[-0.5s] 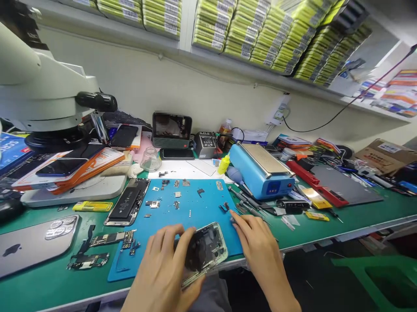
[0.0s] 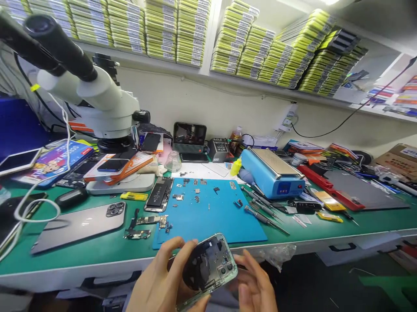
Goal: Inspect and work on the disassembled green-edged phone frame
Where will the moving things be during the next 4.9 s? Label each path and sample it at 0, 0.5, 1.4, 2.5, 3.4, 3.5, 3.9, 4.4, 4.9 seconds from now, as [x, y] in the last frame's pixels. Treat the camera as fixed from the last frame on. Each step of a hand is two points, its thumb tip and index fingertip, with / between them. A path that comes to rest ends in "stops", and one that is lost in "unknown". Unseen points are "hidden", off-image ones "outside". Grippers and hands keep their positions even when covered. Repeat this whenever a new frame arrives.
green-edged phone frame: [206, 270] outside outside outside outside outside outside outside outside
left hand: [190, 279]/[192, 243] outside/[188, 283] outside/[210, 297] outside outside outside outside outside outside

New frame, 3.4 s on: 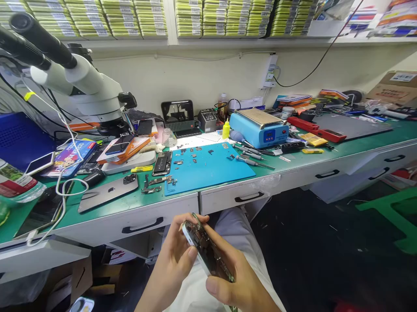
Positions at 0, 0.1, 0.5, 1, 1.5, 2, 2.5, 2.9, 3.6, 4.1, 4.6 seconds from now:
left hand: [195, 241]/[198, 220] [195, 240]/[198, 220] [193, 237]/[199, 218] [199, 238]/[202, 219] [195, 237]/[199, 219] [194, 235]/[199, 217] [194, 233]/[199, 217] [197, 230]/[200, 217] stops
right hand: [207, 287]/[196, 220] [207, 284]/[196, 220] [208, 280]/[197, 221] [210, 273]/[198, 219] [209, 275]/[195, 220] [211, 275]/[195, 220] [212, 277]/[196, 222] [214, 276]/[197, 221] [215, 278]/[197, 224] [213, 278]/[196, 223] [211, 273]/[196, 221]

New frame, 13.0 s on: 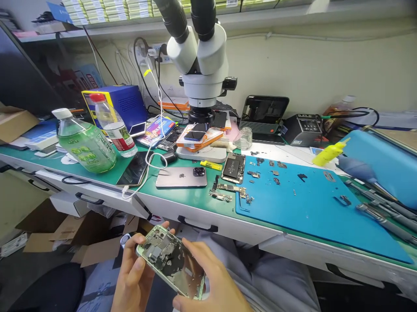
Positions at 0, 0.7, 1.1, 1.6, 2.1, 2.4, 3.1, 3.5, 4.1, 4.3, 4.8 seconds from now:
left hand: [145, 246]/[143, 241] [146, 249]/[144, 240] [151, 245]/[149, 237] [151, 245]/[149, 234] [152, 244]/[149, 239] [152, 245]/[149, 238] [154, 246]/[152, 236] [155, 243]/[151, 241] [151, 243]/[152, 230] [153, 246]/[151, 237] [155, 247]/[153, 236]
right hand: [178, 310]/[172, 240] outside/[169, 244] [177, 306]/[172, 241] [175, 308]/[172, 243] [177, 308]/[173, 247] [178, 311]/[172, 245] outside/[174, 253] stops

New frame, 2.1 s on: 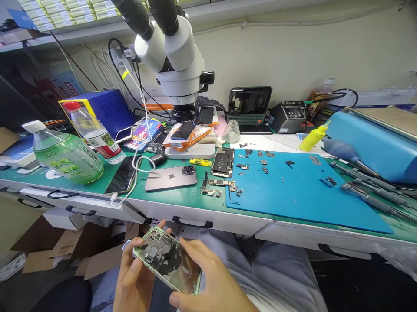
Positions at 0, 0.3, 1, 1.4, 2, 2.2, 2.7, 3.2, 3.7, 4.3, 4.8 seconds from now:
green-edged phone frame: [167, 262] [167, 261] [168, 262] [169, 261] [168, 262] [168, 261] [168, 263] [169, 262] [171, 261] [171, 261] [176, 258]
left hand: [142, 248]/[142, 243] [142, 249]/[141, 242] [144, 249]/[144, 240] [145, 247]/[144, 245] [141, 248]/[144, 234] [143, 249]/[143, 241] [145, 251]/[144, 240] [145, 248]/[145, 240] [147, 245]/[145, 240] [148, 248]/[148, 237] [148, 243]/[149, 234]
right hand: [172, 307]/[165, 248] [172, 310]/[164, 246] outside/[166, 253] outside/[168, 252] outside/[166, 255] outside/[167, 253] outside/[167, 255] outside/[167, 252] [174, 311]/[169, 247] outside/[170, 252] [180, 295]/[171, 242]

